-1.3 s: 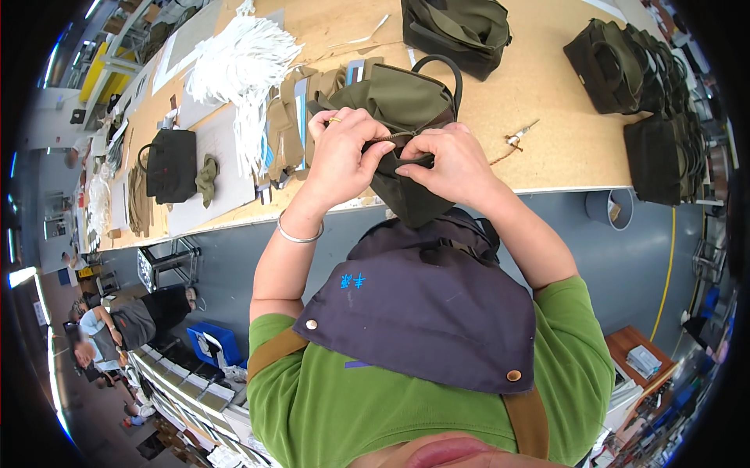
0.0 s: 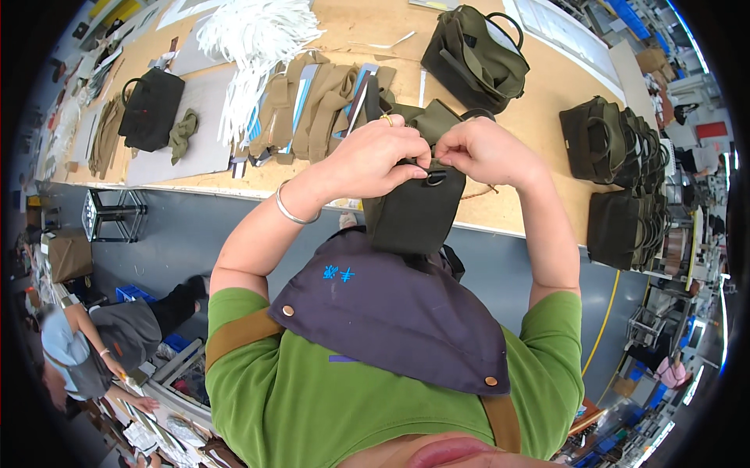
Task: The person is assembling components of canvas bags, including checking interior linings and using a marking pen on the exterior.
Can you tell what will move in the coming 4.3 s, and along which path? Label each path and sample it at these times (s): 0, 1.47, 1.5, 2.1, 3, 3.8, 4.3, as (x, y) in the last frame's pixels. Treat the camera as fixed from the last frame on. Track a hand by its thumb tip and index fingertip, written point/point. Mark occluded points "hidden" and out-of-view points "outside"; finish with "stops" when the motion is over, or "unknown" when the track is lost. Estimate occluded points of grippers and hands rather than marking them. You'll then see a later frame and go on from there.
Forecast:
olive canvas bag with D-ring: (416, 187) (413, 180) (413, 180) (549, 180) (614, 219) (605, 192) (583, 169)
left hand: (418, 175)/(416, 166) (402, 159)/(402, 157) (400, 160)/(401, 158) (455, 193)/(475, 165) (477, 207)/(490, 201) (375, 181)/(380, 170) (161, 149)/(147, 155)
right hand: (451, 159)/(443, 156) (453, 167)/(457, 158) (453, 168)/(459, 160) (571, 197)/(582, 186) (585, 228)/(602, 251) (593, 203)/(614, 222) (523, 252)/(525, 244)

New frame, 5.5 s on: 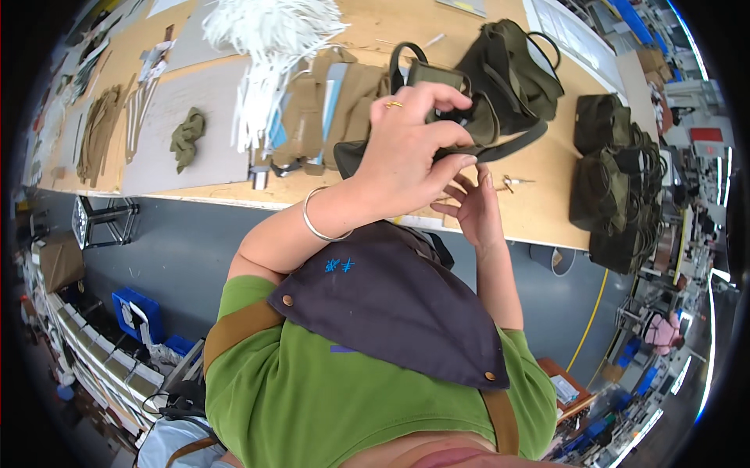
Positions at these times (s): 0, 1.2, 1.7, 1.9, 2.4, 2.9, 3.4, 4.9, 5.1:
olive canvas bag with D-ring: (439, 117) (440, 184) (435, 195) (436, 201) (441, 203) (445, 193) (443, 190) stops
left hand: (460, 169)/(459, 152) (433, 172)/(452, 155) (445, 187)/(460, 179) (455, 197)/(463, 184) (460, 216)/(463, 199) (458, 201)/(457, 188) (459, 193)/(450, 185) (453, 195)/(456, 188) (445, 194)/(450, 192)
right hand: (484, 175)/(467, 153) (509, 170)/(504, 158) (484, 180)/(484, 181) (484, 187)/(483, 187) (491, 189)/(488, 187) (497, 197)/(490, 189) (490, 208)/(487, 195) (477, 208)/(477, 195) (477, 208)/(476, 197)

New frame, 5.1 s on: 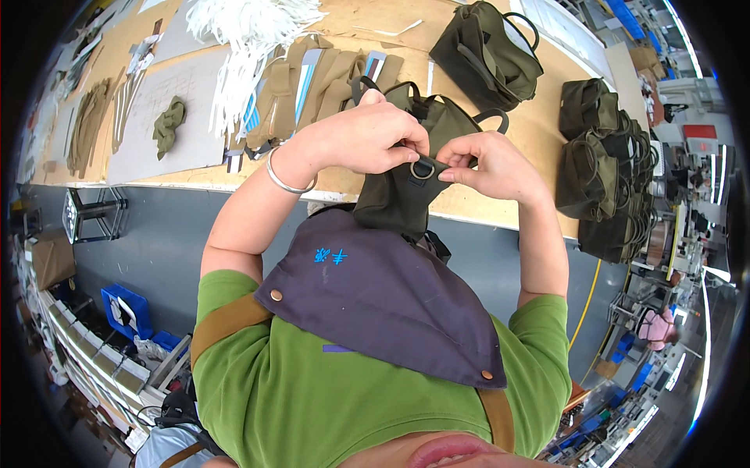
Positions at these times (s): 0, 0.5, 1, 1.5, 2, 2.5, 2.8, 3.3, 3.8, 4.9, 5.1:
left hand: (409, 163)/(415, 161) (413, 154)/(414, 159) (421, 158)/(415, 161) (418, 174)/(413, 156) (416, 181)/(413, 157) (411, 149)/(414, 152) (428, 153)/(429, 158) (397, 148)/(401, 141) (402, 155)/(405, 149) (367, 141)/(371, 134) (367, 145)/(371, 137)
right hand: (444, 178)/(444, 167) (445, 173)/(443, 167) (443, 170)/(443, 166) (447, 179)/(446, 165) (449, 164)/(450, 158) (451, 174)/(454, 168) (459, 175)/(457, 168) (463, 179)/(466, 167) (470, 194)/(470, 175) (444, 168)/(449, 156) (442, 172)/(447, 161)

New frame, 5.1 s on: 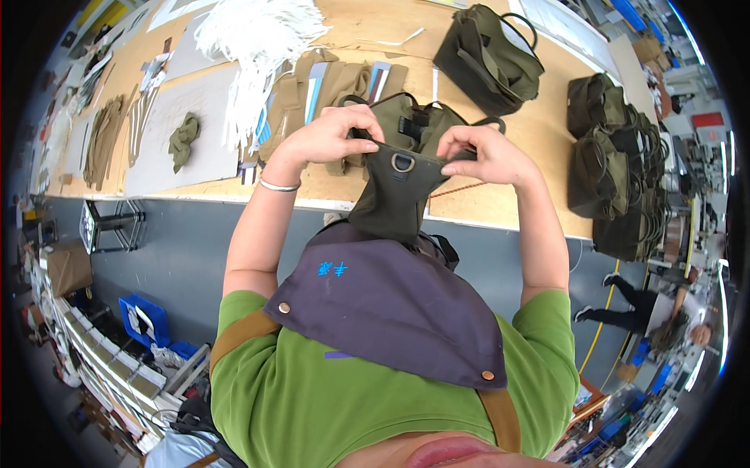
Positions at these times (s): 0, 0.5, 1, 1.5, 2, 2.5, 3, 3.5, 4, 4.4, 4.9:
olive canvas bag with D-ring: (404, 167) (421, 136) (422, 132) (430, 129) (447, 140) (423, 130) (411, 120) (427, 129) (423, 129) (428, 129) (405, 165)
small yellow tape strip: hidden hidden hidden hidden hidden hidden (242, 80) (397, 123) (392, 154) (391, 164) (404, 158)
left hand: (373, 153)/(377, 145) (393, 183)/(407, 163) (303, 205)/(300, 192) (176, 195)/(170, 191) (148, 169)/(141, 172) (124, 175)/(125, 176) (236, 85)/(225, 79) (383, 140)/(389, 136) (375, 160)/(387, 157) (390, 158)/(395, 153) (398, 155)/(403, 141)
right hand: (447, 176)/(452, 166) (456, 188)/(458, 180) (445, 166)/(441, 142) (439, 137)/(442, 125) (462, 149)/(467, 142) (433, 149)/(440, 143) (434, 161)/(439, 149) (418, 195)/(422, 172) (417, 197)/(418, 181) (417, 197)/(420, 181) (450, 182)/(450, 165)

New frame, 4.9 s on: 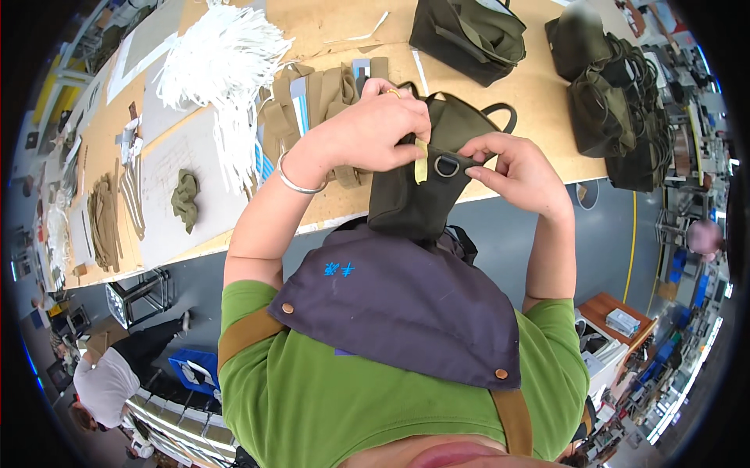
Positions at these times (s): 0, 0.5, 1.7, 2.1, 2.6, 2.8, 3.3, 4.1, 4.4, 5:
olive canvas bag with D-ring: (424, 170) (430, 168) (428, 169) (429, 167) (429, 166) (427, 165) (448, 148) (583, 121) (595, 43) (522, 31)
small yellow tape strip: (421, 161) (431, 156) (426, 172) (422, 175) (418, 178) (420, 179) (457, 138) (581, 198) (590, 102) (556, 36)
left hand: (414, 160)/(415, 145) (426, 167)/(431, 146) (443, 156)/(442, 155) (451, 175)/(442, 164) (446, 172)/(441, 163) (446, 177)/(443, 165) (426, 144)/(411, 110) (545, 167)/(560, 131) (581, 74)/(568, 40) (521, 154)/(521, 149)
right hand: (474, 176)/(469, 157) (477, 167)/(470, 146) (469, 168)/(475, 158) (469, 175)/(471, 161) (467, 173)/(469, 164) (467, 173)/(469, 166) (511, 112)/(501, 107) (648, 118)/(646, 108) (641, 49)/(644, 51) (511, 72)/(522, 35)

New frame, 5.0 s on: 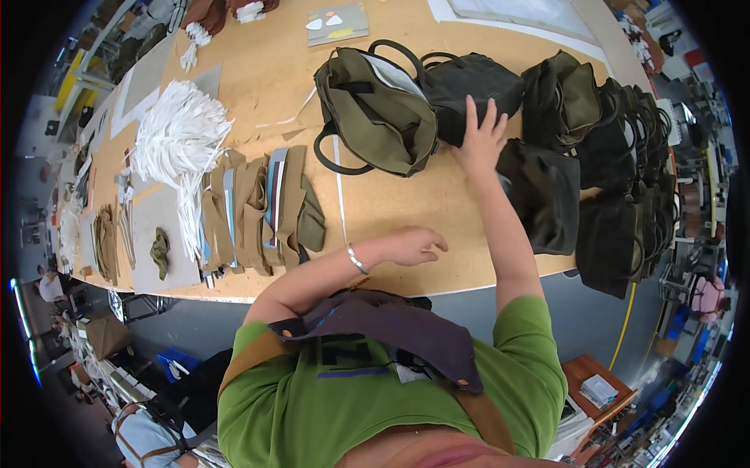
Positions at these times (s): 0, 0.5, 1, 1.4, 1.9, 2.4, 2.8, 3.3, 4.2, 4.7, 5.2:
olive canvas bag with D-ring: (541, 197) (541, 197) (541, 197) (541, 197) (537, 208) (582, 228) (603, 217) (593, 225) stops
olive canvas bag with D-ring: (471, 94) (488, 78) (493, 106) (489, 103) (509, 122) (515, 119) (499, 126) (506, 112) (504, 118) (494, 117) (468, 27)
small yellow tape strip: (504, 103) (484, 46) (511, 120) (513, 116) (515, 121) (518, 127) (516, 164) (547, 136) hidden hidden hidden
left hand: (436, 258)/(443, 248) (385, 260)/(392, 252) (392, 272)/(398, 262) (474, 172)/(493, 157) (520, 130)/(518, 121) (512, 120)/(512, 115) (512, 155)/(517, 143) (459, 216)/(456, 209) (385, 297)/(383, 291) (380, 295)/(378, 288) (381, 286)/(379, 280)
right hand: (455, 148)/(468, 100) (516, 112)/(530, 116) (508, 144)/(511, 156) (507, 142)/(509, 153) (484, 244)/(496, 219) (602, 250)/(606, 249) (581, 225)/(603, 219) (541, 136)/(544, 147) (521, 156)/(571, 148) (505, 118)/(518, 78) (570, 13)/outside

